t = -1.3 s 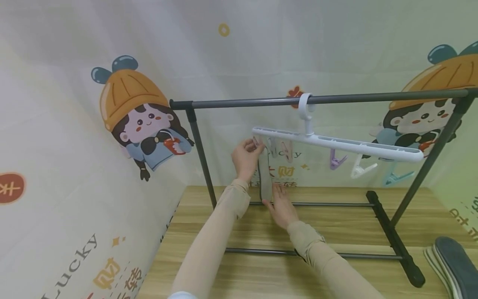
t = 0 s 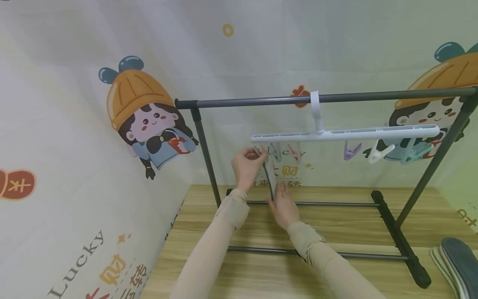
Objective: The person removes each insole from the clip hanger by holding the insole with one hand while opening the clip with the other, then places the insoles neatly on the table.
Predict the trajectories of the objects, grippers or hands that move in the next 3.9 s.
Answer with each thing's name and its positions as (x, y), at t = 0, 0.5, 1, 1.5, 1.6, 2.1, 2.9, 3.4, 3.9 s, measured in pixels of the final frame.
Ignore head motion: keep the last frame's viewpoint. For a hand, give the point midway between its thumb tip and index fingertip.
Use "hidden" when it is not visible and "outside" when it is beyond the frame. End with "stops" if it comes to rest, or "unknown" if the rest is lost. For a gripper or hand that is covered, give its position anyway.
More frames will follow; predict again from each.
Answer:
gray insole: (270, 177) (269, 178) (270, 182) (279, 192) (280, 193) (287, 195) (308, 206) (330, 218) (371, 227)
white clip hanger: (330, 135) (330, 135) (329, 135) (327, 135) (328, 136) (319, 137) stops
left hand: (257, 152) (256, 152) (255, 149) (254, 150) (253, 150) (252, 152) (257, 174) (255, 178) (255, 182)
right hand: (265, 186) (268, 187) (270, 192) (278, 199) (278, 199) (284, 201) (302, 208) (321, 221) (359, 229)

